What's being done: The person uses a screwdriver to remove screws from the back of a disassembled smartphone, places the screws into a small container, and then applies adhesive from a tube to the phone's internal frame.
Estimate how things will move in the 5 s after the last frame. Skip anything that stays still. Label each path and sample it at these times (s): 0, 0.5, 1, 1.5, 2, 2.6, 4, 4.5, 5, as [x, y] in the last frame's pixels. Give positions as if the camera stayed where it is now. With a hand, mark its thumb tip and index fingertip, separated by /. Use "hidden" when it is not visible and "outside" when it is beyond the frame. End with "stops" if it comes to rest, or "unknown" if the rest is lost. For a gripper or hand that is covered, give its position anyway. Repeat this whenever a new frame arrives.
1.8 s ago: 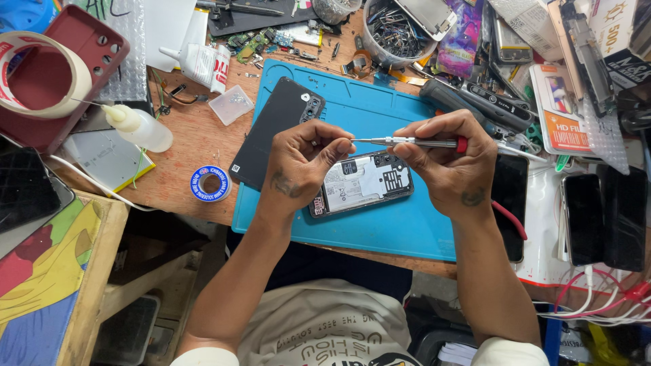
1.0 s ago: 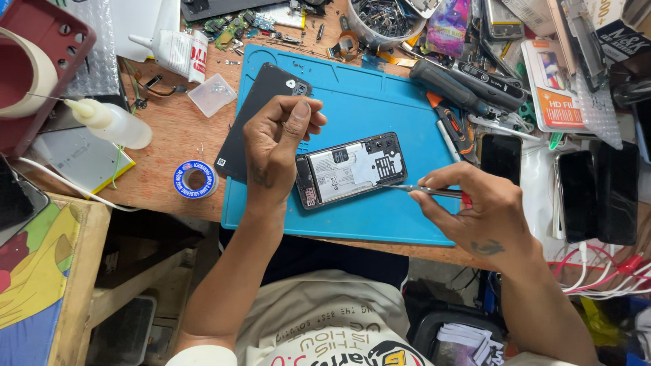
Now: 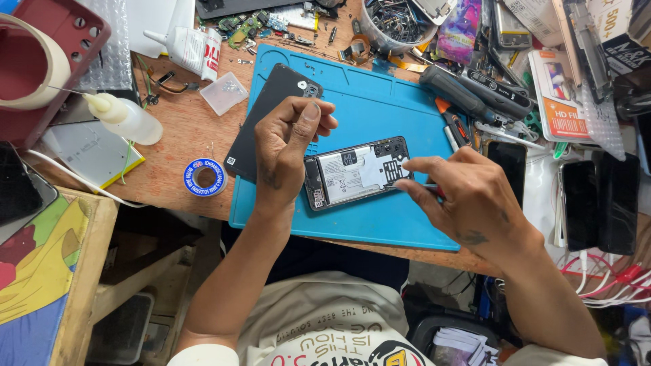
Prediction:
silver precision screwdriver with red cap: [427, 187] [418, 182] [423, 182] [415, 186] [406, 107] [357, 66] [401, 113] [418, 130] [413, 139]
left hand: [313, 106]/[330, 112] [315, 106]/[332, 113] [315, 107]/[332, 113] [310, 106]/[328, 113] [282, 97]/[307, 110] [273, 95]/[299, 107] [338, 119]/[339, 115] [353, 146]/[352, 143] [309, 115]/[321, 85]
right hand: [401, 191]/[409, 166] [405, 183]/[407, 166] [402, 182]/[404, 167] [396, 197]/[409, 175] [401, 107]/[418, 100] [342, 67]/[355, 61] [397, 115]/[414, 104] [405, 128]/[425, 110] [396, 139]/[424, 119]

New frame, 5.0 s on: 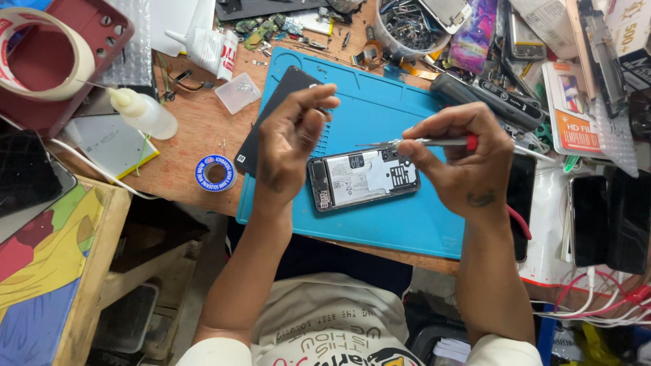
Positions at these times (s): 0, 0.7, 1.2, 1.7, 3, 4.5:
silver precision screwdriver with red cap: [419, 143] [364, 160] [350, 158] [378, 172] [371, 174] [345, 152]
left hand: [320, 114]/[332, 87] [274, 103]/[315, 98] [270, 105]/[313, 99] [269, 105]/[315, 103] [270, 107]/[317, 105] [255, 103]/[300, 106]
right hand: [403, 142]/[431, 124] [343, 166]/[357, 151] [336, 165]/[349, 146] [368, 180]/[383, 182] [362, 182]/[379, 186] [314, 157]/[323, 140]

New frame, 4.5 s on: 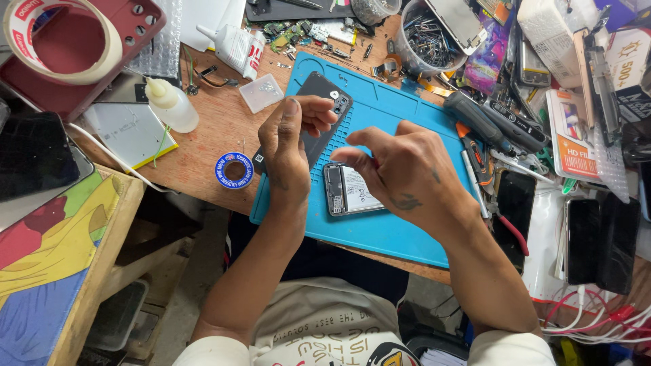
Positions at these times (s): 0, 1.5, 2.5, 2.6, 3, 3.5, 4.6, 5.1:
silver precision screwdriver with red cap: [372, 158] [387, 139] [403, 95] [408, 101] [450, 128] [459, 135] [454, 138] [411, 178]
left hand: [289, 102]/[329, 109] [285, 103]/[324, 109] [292, 75]/[333, 82] [296, 65]/[335, 72] [355, 77]/[364, 80] [392, 131]/[395, 117] [393, 136]/[391, 133] [311, 78]/[347, 69]
right hand: [341, 160]/[351, 144] [369, 144]/[382, 133] [388, 93]/[405, 90] [396, 102]/[417, 100] [439, 127]/[463, 129] [450, 134]/[475, 131] [442, 139]/[469, 128] [396, 183]/[413, 168]

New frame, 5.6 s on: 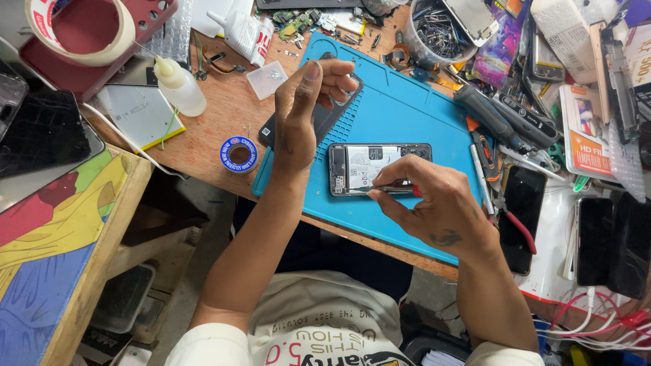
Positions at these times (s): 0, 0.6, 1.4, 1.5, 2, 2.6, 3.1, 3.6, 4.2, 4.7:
silver precision screwdriver with red cap: [387, 188] [383, 190] [363, 193] [363, 193] [361, 194] [362, 194] [363, 194] [405, 139] [396, 74] [443, 111]
left hand: [310, 69]/[350, 69] [307, 70]/[351, 72] [283, 68]/[332, 70] [278, 68]/[327, 71] [271, 68]/[322, 73] [270, 66]/[321, 71] [269, 67]/[320, 72] [267, 70]/[316, 74] [274, 64]/[319, 73] [379, 110]/[370, 88]
right hand: [374, 194]/[384, 180] [370, 195]/[379, 183] [352, 199]/[350, 162] [348, 199]/[350, 173] [352, 199]/[352, 172] [340, 197]/[351, 182] [349, 203]/[359, 182] [391, 143]/[402, 138] [380, 72]/[398, 68] [433, 111]/[462, 107]

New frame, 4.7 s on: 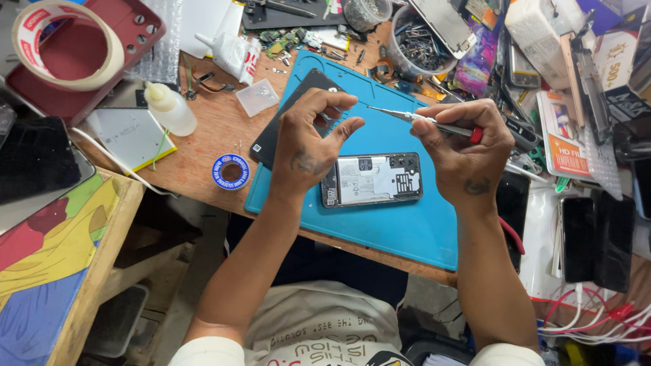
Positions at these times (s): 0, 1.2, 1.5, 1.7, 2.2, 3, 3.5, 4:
silver precision screwdriver with red cap: [425, 121] [425, 140] [423, 141] [423, 142] [412, 156] [369, 187] [364, 187] [377, 184]
left hand: [364, 123]/[354, 102] [369, 138]/[368, 137] [364, 138]/[369, 138] [367, 140]/[371, 137] [325, 116]/[342, 84] [305, 93]/[326, 85] stops
right hand: [416, 122]/[443, 117] [415, 133]/[438, 121] [410, 144]/[429, 125] [408, 141]/[429, 126] [396, 156]/[415, 140] [354, 194]/[365, 173] [349, 195]/[358, 175] [359, 189]/[373, 174]

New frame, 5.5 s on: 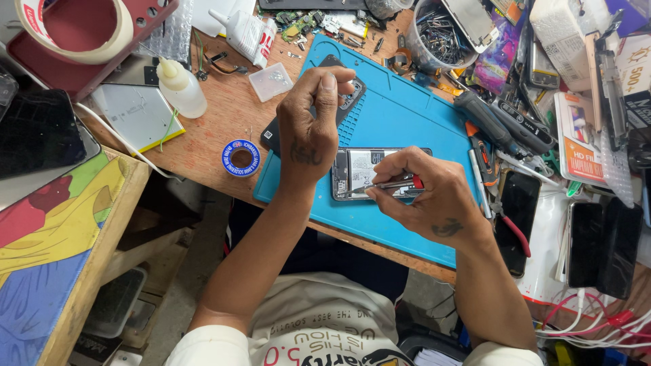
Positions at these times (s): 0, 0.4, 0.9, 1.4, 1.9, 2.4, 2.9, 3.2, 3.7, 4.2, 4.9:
silver precision screwdriver with red cap: [389, 186] [381, 190] [364, 191] [360, 195] [363, 196] [366, 198] [413, 75] [398, 65] [426, 96] [448, 112] [449, 120]
left hand: [327, 75]/[352, 74] [327, 74]/[351, 74] [323, 75]/[349, 73] [323, 73]/[348, 72] [322, 73]/[347, 72] [320, 74]/[345, 73] [311, 70]/[340, 72] [311, 70]/[340, 71] [359, 92]/[358, 77] [383, 110]/[381, 100] [383, 114]/[382, 105]
right hand: [372, 191]/[383, 175] [367, 197]/[375, 179] [346, 198]/[347, 165] [340, 200]/[344, 173] [340, 199]/[337, 179] [344, 203]/[347, 165] [395, 70]/[410, 68] [383, 65]/[398, 61] [416, 95]/[436, 92] [436, 113]/[457, 108] [438, 119]/[461, 116]

